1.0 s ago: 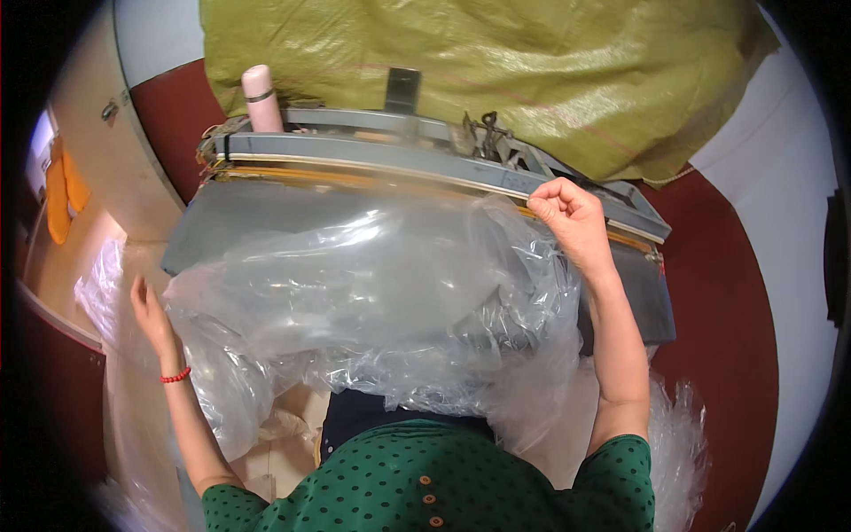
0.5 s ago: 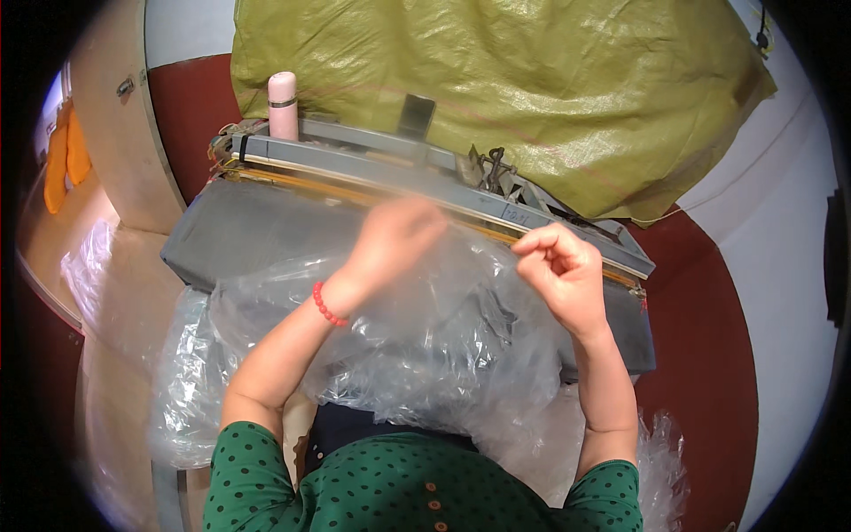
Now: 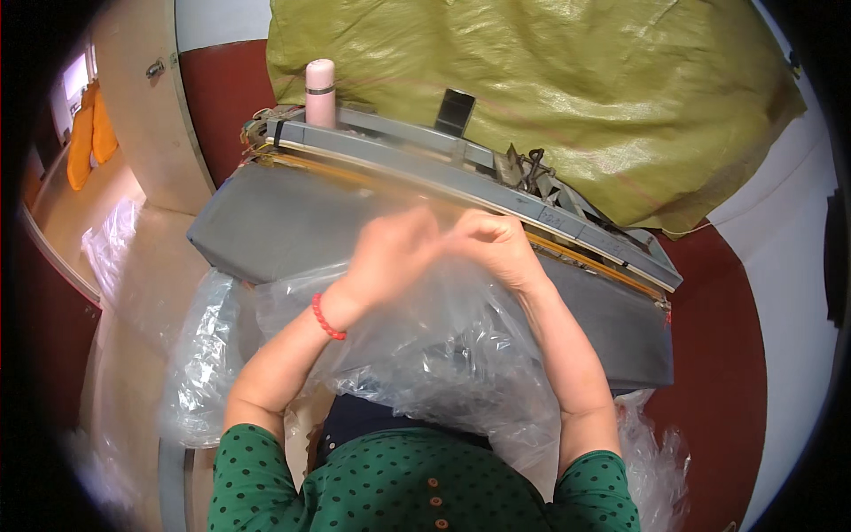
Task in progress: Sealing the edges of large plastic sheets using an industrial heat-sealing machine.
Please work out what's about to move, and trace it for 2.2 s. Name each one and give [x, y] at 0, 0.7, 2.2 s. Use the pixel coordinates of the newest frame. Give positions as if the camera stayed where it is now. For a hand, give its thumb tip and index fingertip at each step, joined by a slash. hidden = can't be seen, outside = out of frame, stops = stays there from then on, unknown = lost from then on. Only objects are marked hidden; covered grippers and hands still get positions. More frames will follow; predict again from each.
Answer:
large clear plastic sheet: [425, 346] [425, 397] [514, 361]
left hand: [443, 242]/[434, 242] [232, 392]/[233, 390] [583, 418]/[587, 421]
right hand: [458, 249]/[451, 230] [704, 411]/[701, 414] [661, 338]/[660, 345]

